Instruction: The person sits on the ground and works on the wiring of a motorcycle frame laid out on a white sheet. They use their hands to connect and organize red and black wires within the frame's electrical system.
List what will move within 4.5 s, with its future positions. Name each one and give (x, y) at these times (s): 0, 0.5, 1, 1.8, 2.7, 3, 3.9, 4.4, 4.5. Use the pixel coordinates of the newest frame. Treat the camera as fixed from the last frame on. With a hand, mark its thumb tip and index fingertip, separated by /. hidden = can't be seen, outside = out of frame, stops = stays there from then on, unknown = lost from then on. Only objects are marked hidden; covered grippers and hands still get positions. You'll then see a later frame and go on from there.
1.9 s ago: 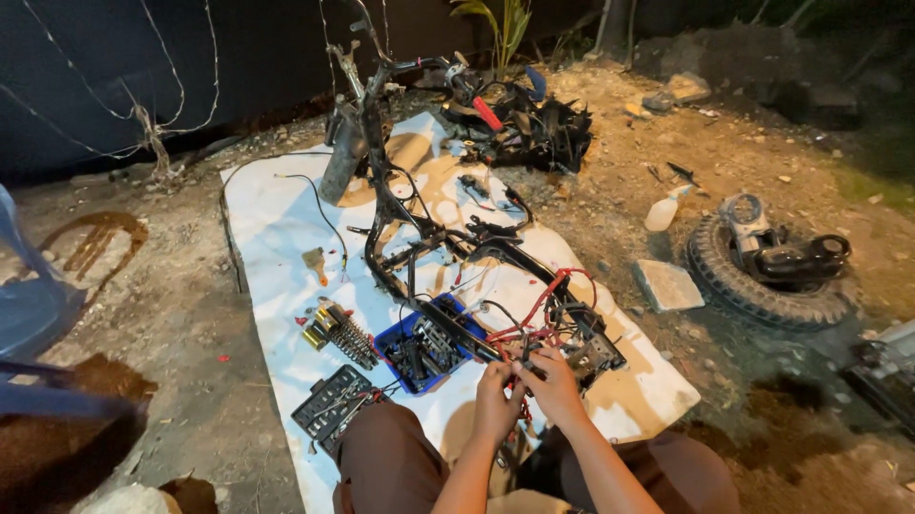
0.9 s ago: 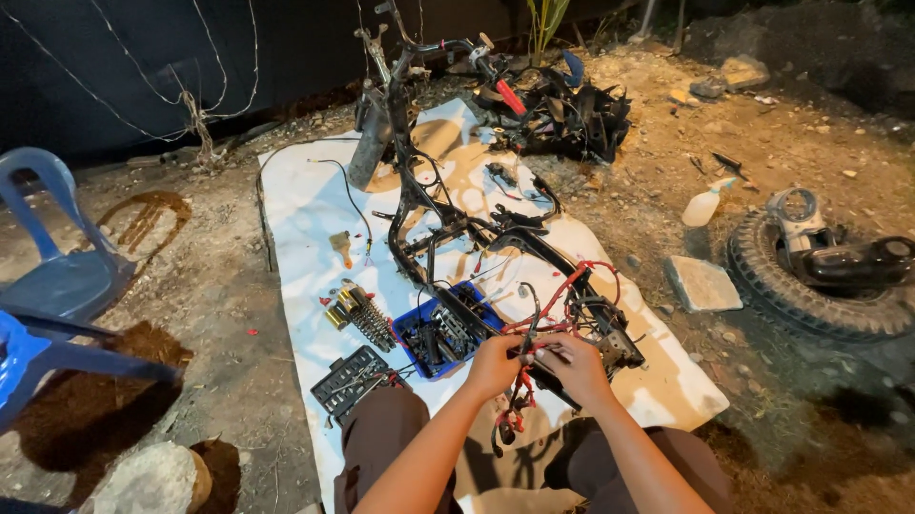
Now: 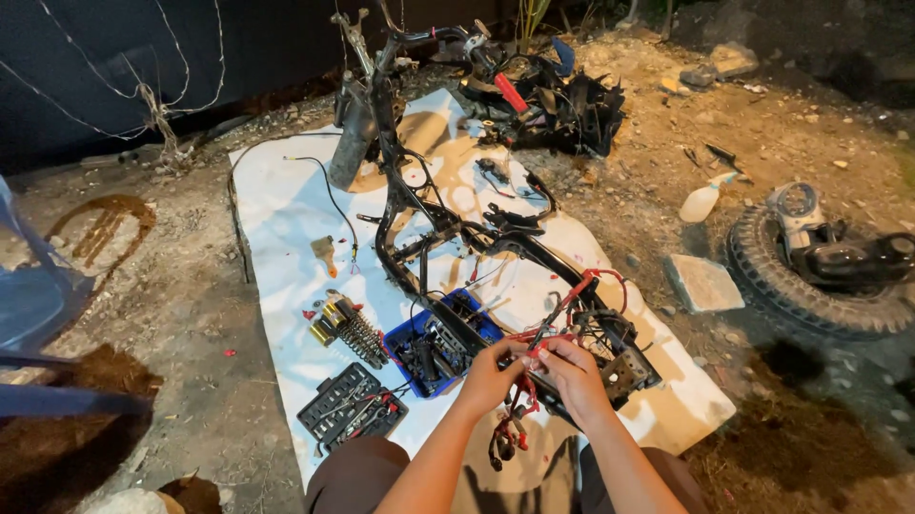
red and black wiring harness: (532, 350) (536, 345) (542, 349) (516, 339) (528, 358) (528, 358) (530, 357) stops
left hand: (526, 362)/(526, 350) (524, 362)/(525, 355) (531, 379)/(532, 355) (507, 330)/(505, 332) (517, 360)/(511, 353) (531, 371)/(520, 347) (524, 360)/(518, 351) (538, 374)/(528, 359) (538, 377)/(530, 362)

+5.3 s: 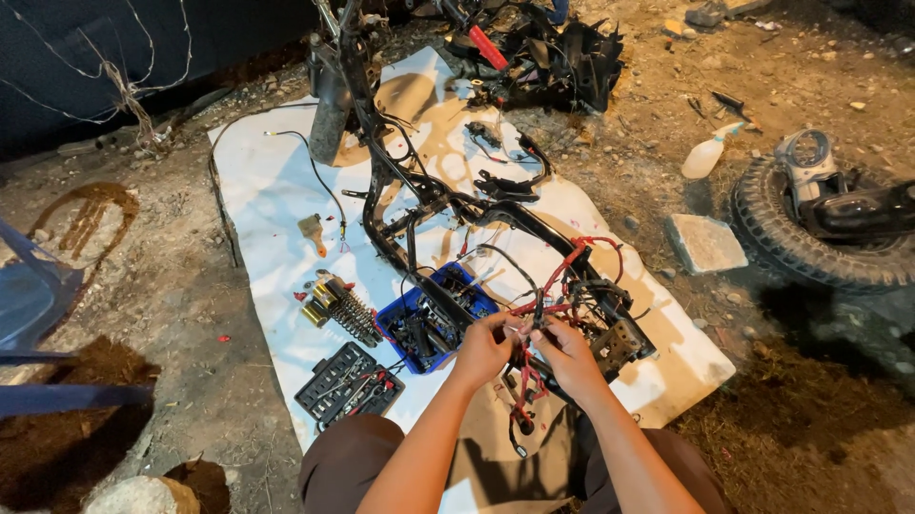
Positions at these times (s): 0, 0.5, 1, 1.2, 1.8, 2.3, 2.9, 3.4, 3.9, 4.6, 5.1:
left hand: (520, 335)/(519, 325) (523, 335)/(522, 332) (529, 352)/(534, 324) (534, 346)/(535, 327) (526, 342)/(528, 322) (518, 339)/(525, 314) (517, 339)/(517, 332) (513, 333)/(518, 335) (511, 332)/(515, 331) (516, 339)/(512, 337) (521, 343)/(515, 331)
right hand: (532, 333)/(524, 334) (536, 331)/(526, 327) (535, 331)/(527, 328) (535, 330)/(532, 339) (534, 339)/(539, 322) (533, 337)/(550, 322) (525, 332)/(546, 333) (524, 332)/(551, 338) (529, 329)/(521, 322) (533, 349)/(525, 334) (538, 341)/(536, 347)

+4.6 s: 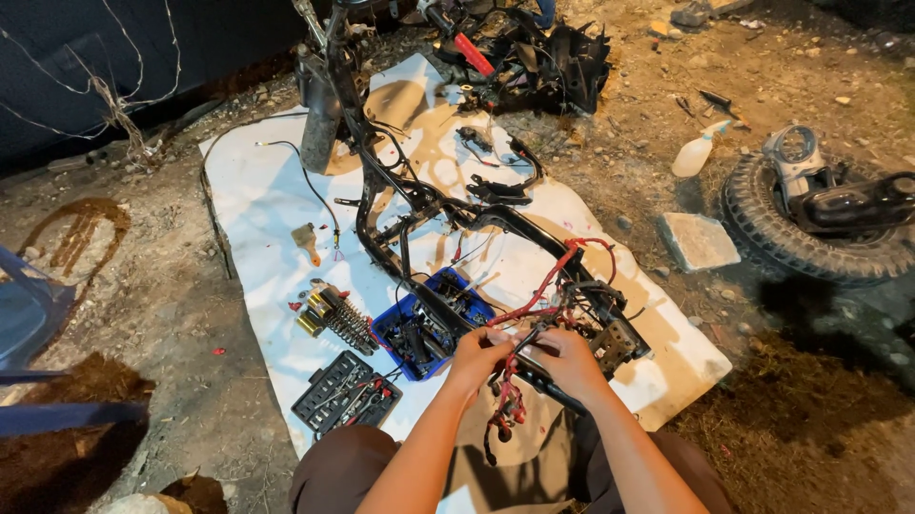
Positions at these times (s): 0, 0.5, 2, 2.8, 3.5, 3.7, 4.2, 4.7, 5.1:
right hand: (528, 351)/(520, 336) (533, 342)/(531, 349) (528, 331)/(525, 334) (522, 344)/(519, 327) (528, 348)/(531, 344) (533, 342)/(534, 338) (523, 346)/(521, 352) (526, 339)/(527, 329) (531, 334)/(529, 326)

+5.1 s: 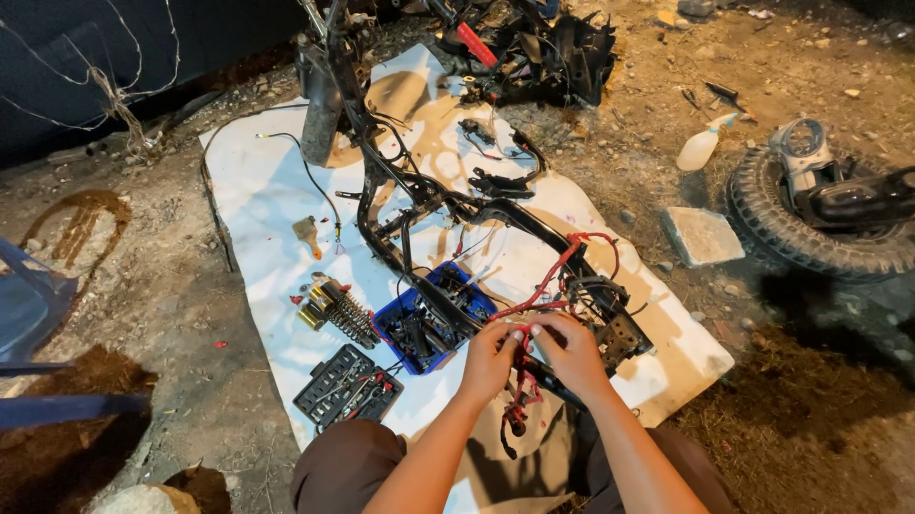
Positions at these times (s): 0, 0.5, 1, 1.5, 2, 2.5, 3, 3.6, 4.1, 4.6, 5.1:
left hand: (519, 334)/(522, 333) (515, 330)/(522, 326) (504, 327)/(511, 323) (520, 336)/(517, 335) (511, 339)/(505, 329) (524, 337)/(531, 336) (531, 354)/(528, 328) (531, 347)/(522, 328) (523, 334)/(510, 336) (510, 327)/(497, 333) (516, 330)/(507, 330)
right hand: (535, 329)/(533, 322) (531, 336)/(531, 324) (568, 319)/(572, 316) (562, 306)/(541, 315) (556, 309)/(540, 311) (566, 310)/(550, 311) (565, 311)/(552, 311) (563, 308)/(551, 310) (571, 306)/(559, 305) (579, 303)/(563, 306) (571, 308)/(556, 309)

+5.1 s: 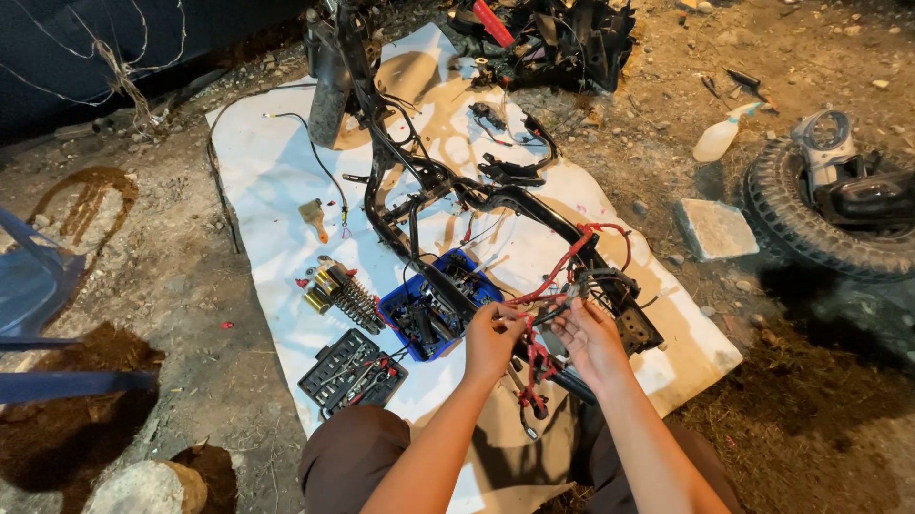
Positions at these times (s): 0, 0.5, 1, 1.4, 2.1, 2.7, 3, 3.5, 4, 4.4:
left hand: (523, 321)/(514, 320) (519, 316)/(510, 316) (513, 313)/(508, 301) (517, 316)/(514, 314) (508, 311)/(507, 300) (516, 319)/(513, 299) (516, 313)/(509, 298) (517, 328)/(522, 311) (535, 338)/(536, 314) (525, 331)/(525, 311)

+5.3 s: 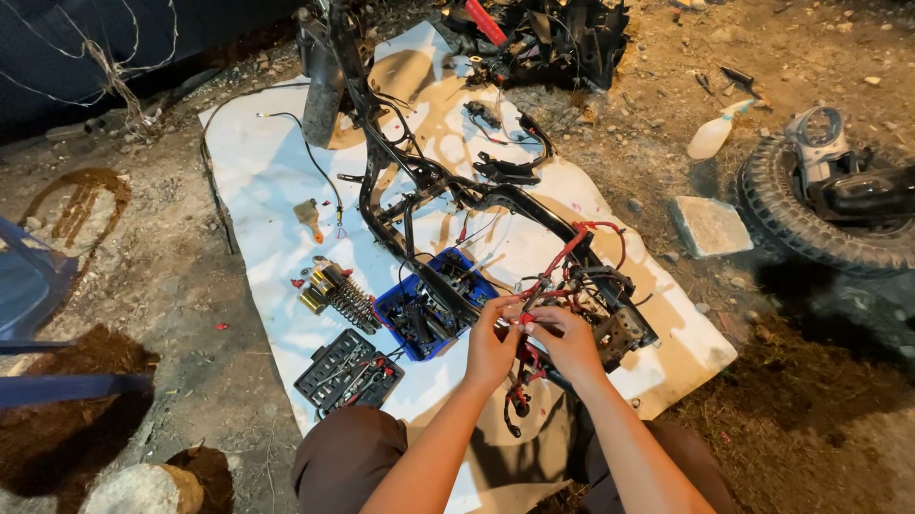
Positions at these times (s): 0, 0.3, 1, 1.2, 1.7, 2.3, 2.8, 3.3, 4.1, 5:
left hand: (520, 326)/(516, 301) (521, 325)/(516, 299) (522, 330)/(518, 310) (528, 332)/(523, 322) (530, 333)/(529, 326) (521, 326)/(517, 322) (517, 322)/(516, 325) (517, 331)/(521, 327) (522, 333)/(523, 311) (529, 329)/(528, 324)
right hand: (528, 326)/(530, 316) (529, 327)/(535, 319) (528, 336)/(532, 328) (532, 331)/(538, 321) (535, 326)/(567, 331) (547, 307)/(545, 314) (535, 315)/(535, 313) (544, 320)/(539, 313) (541, 320)/(545, 320) (542, 316)/(539, 324)

